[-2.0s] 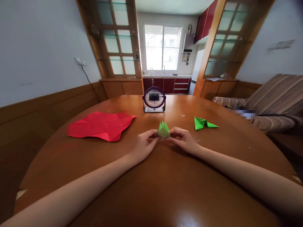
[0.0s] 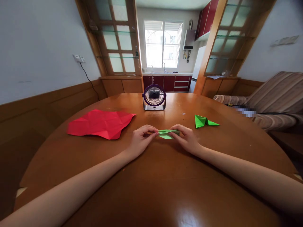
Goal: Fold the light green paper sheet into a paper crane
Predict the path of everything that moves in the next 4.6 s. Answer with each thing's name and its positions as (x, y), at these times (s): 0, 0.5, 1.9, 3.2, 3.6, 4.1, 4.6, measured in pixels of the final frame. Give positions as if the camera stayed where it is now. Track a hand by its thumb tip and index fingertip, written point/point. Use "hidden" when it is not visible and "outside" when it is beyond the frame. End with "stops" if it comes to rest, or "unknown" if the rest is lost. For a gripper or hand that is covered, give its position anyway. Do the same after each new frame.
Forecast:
left hand: (159, 134)/(159, 134) (159, 133)/(158, 133) (162, 137)/(164, 126) (161, 135)/(159, 132) (163, 134)/(162, 136) (161, 131)/(161, 134) (161, 136)/(163, 138)
right hand: (170, 133)/(169, 133) (170, 133)/(170, 132) (172, 129)/(171, 127) (171, 135)/(171, 129) (170, 134)/(168, 126) (171, 129)/(175, 135) (169, 133)/(174, 140)

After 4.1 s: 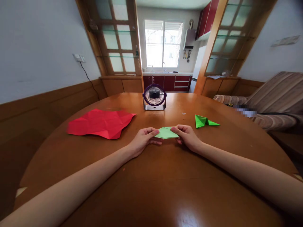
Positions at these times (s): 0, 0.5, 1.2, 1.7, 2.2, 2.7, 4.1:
light green paper crane: (166, 132) (165, 136) (164, 142) (166, 136) (166, 135) (163, 130) (166, 130)
left hand: (162, 131)/(161, 134) (162, 136)/(163, 138) (165, 142)/(160, 146) (155, 132)/(152, 136) (159, 135)/(159, 132) (155, 131)/(156, 126) (160, 134)/(160, 129)
right hand: (171, 129)/(175, 135) (170, 133)/(174, 140) (167, 142)/(174, 145) (172, 135)/(181, 139) (171, 133)/(178, 138) (173, 132)/(173, 127) (173, 129)/(172, 133)

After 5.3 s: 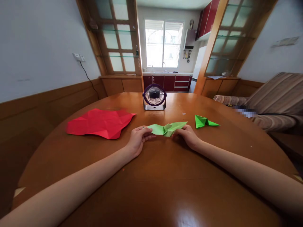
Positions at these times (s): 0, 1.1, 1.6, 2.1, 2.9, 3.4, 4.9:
light green paper crane: (167, 130) (163, 128) (163, 127) (160, 127) (161, 129) (161, 128) (162, 131)
left hand: (153, 130)/(151, 132) (157, 127)/(158, 125) (155, 126)/(157, 124) (152, 127)/(152, 127) (139, 124)/(139, 122) (154, 131)/(156, 119) (157, 131)/(160, 121)
right hand: (174, 132)/(174, 135) (173, 125)/(170, 128) (174, 126)/(171, 126) (174, 126)/(172, 126) (175, 127)/(174, 125) (173, 131)/(169, 126) (163, 128)/(162, 127)

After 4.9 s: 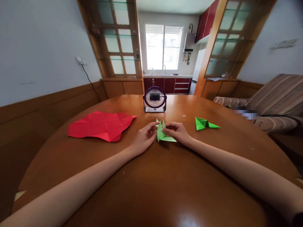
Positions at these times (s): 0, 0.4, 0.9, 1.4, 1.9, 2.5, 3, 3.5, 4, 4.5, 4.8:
left hand: (158, 133)/(160, 124) (157, 132)/(161, 124) (155, 132)/(159, 126) (156, 132)/(157, 132) (160, 130)/(156, 130) (157, 130)/(153, 127) (159, 133)/(156, 131) (158, 135)/(156, 131) (160, 137)/(159, 133) stops
right hand: (163, 131)/(162, 129) (163, 133)/(161, 133) (162, 135)/(161, 134) (160, 136)/(159, 137) (161, 135)/(159, 135) (161, 135)/(158, 135) (162, 135)/(159, 135) (162, 136)/(158, 134) (163, 133)/(161, 133) stops

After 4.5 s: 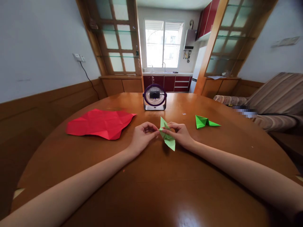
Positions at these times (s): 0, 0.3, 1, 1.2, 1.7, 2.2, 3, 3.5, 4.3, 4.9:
light green paper crane: (166, 134) (166, 134) (167, 135) (167, 135) (167, 135) (164, 136) (164, 132) (169, 128) (193, 115) (196, 117)
left hand: (162, 132)/(157, 131) (163, 133)/(157, 132) (161, 132)/(153, 129) (163, 132)/(154, 130) (161, 130)/(155, 127) (158, 128)/(155, 126) (155, 131)/(151, 125) (154, 126)/(152, 123) (170, 130)/(170, 125) (180, 128)/(182, 123)
right hand: (163, 131)/(161, 131) (163, 132)/(162, 132) (163, 131)/(165, 134) (163, 131)/(165, 133) (171, 121)/(164, 125) (166, 125)/(167, 121) (170, 125)/(171, 124) (176, 120)/(176, 120) (199, 112)/(199, 111) (200, 111)/(203, 113)

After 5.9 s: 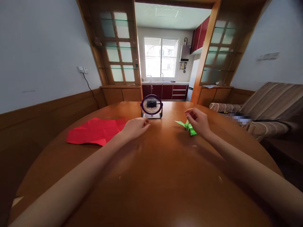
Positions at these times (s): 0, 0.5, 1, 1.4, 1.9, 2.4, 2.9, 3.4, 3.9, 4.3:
red paper sheet: (98, 131) (99, 130) (121, 132) (139, 140) (142, 139) (146, 142) (150, 156) (150, 152) (151, 153) (150, 149)
left hand: (150, 125)/(149, 124) (123, 137)/(122, 132) (139, 143)/(141, 141) (148, 146)/(152, 146) (141, 145)/(138, 133) (141, 149)/(142, 136) (138, 138)/(140, 132) (131, 133)/(130, 131) (130, 134)/(134, 132) (145, 147)/(150, 139)
right hand: (187, 115)/(185, 115) (165, 145)/(162, 145) (166, 144)/(160, 136) (167, 147)/(159, 146) (168, 151)/(161, 150) (172, 157)/(161, 143) (173, 142)/(172, 147) (170, 146)/(164, 144) (169, 145)/(162, 140) (169, 142)/(162, 139)

